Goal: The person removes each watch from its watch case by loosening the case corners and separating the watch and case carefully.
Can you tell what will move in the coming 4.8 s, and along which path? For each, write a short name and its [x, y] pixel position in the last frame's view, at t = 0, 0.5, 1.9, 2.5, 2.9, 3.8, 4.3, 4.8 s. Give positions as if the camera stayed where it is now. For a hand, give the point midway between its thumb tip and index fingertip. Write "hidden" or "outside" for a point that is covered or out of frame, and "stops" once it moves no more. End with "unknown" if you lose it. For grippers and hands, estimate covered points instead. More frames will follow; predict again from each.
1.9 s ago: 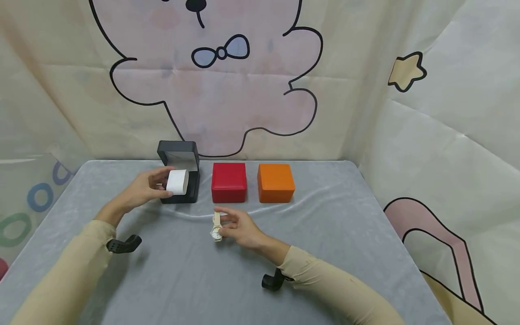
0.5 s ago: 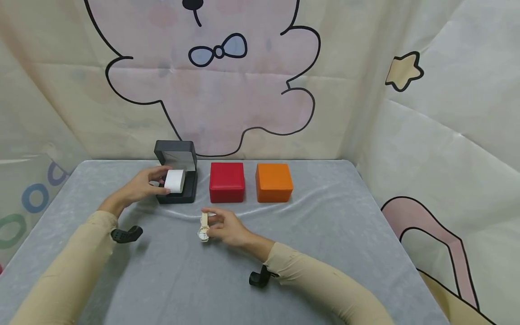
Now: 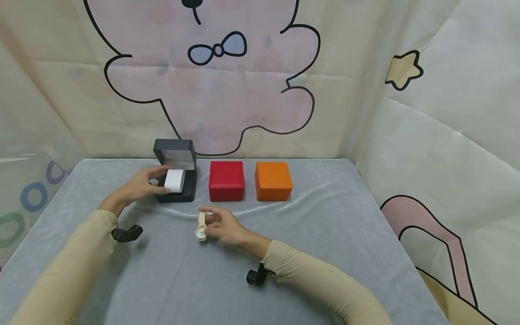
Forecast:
right hand: [204, 222] [199, 223] [196, 226] [198, 223] [201, 221] [212, 218] [216, 217] [219, 218]

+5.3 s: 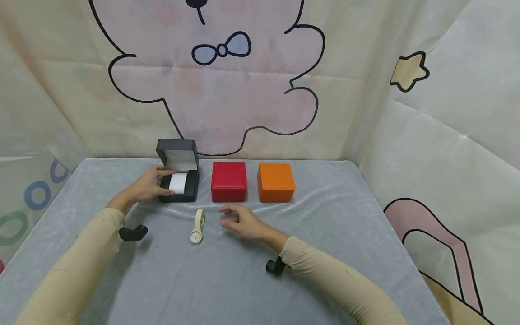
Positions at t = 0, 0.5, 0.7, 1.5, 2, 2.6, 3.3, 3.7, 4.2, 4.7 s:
left hand: [177, 182] [176, 181] [176, 179] [186, 176] [208, 179] [221, 176] stops
right hand: [222, 219] [228, 215] [230, 214] [244, 209] [248, 208] [248, 199] [241, 192] [243, 189] stops

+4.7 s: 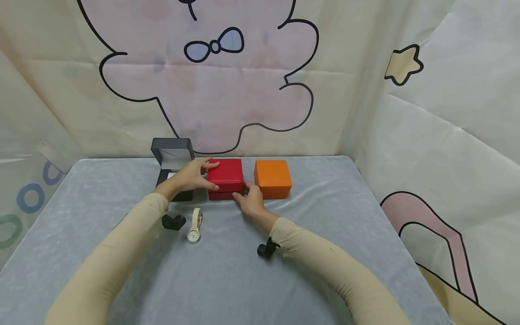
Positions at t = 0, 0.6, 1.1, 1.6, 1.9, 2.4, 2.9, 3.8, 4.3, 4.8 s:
left hand: [221, 173] [220, 170] [221, 166] [222, 164] [221, 162] [221, 160] [219, 150] [211, 147] [209, 153] [211, 167]

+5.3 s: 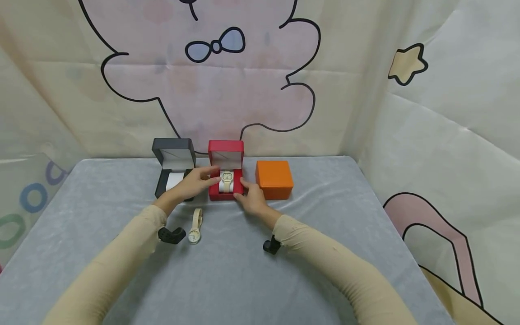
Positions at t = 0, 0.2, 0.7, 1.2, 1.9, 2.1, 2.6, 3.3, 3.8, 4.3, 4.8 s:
cream watch with square face: [227, 180] [227, 180] [227, 180] [227, 180] [227, 180] [227, 180] [226, 179] [220, 172] [210, 177] stops
white watch cushion: [223, 183] [223, 183] [223, 183] [223, 183] [223, 183] [223, 183] [223, 180] [218, 175] [210, 179] stops
left hand: [223, 173] [224, 178] [227, 179] [227, 179] [227, 178] [226, 180] [227, 179] [222, 173] [215, 176] stops

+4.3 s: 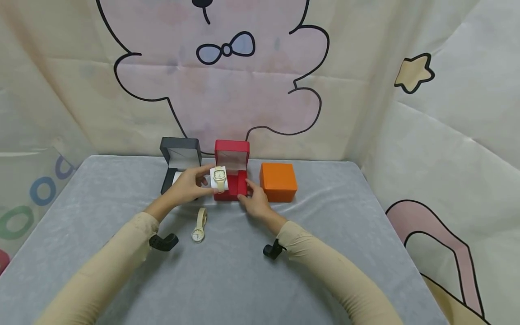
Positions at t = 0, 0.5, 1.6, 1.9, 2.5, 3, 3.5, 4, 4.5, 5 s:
cream watch with square face: [220, 177] [223, 179] [233, 195] [236, 200] [239, 202] [240, 203] [240, 204] [243, 205] stops
white watch cushion: [217, 180] [219, 181] [229, 198] [231, 201] [233, 203] stops
left hand: [220, 178] [222, 179] [231, 196] [234, 201] [237, 203] [239, 204] stops
right hand: [245, 187] [246, 186] [244, 194] [241, 198] [239, 202] [237, 204] stops

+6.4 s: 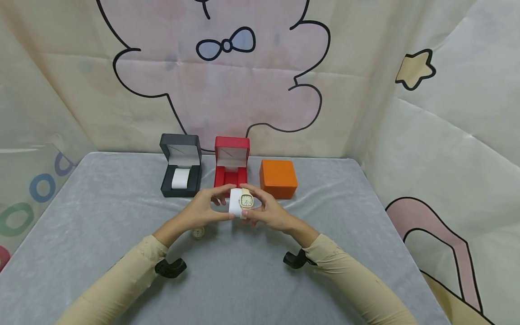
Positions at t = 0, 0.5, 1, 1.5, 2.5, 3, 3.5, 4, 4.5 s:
cream watch with square face: [246, 201] [246, 201] [247, 200] [249, 199] [252, 198] [252, 200] [257, 193] [258, 197] [257, 203]
white watch cushion: [236, 203] [236, 203] [235, 203] [236, 203] [237, 201] [238, 200] [233, 198] [232, 197] [229, 195]
left hand: [238, 202] [238, 202] [237, 202] [238, 202] [237, 201] [238, 200] [234, 198] [232, 197] [230, 195]
right hand: [244, 200] [243, 199] [245, 199] [247, 199] [253, 192] [254, 194] [261, 194] [260, 191] [258, 197]

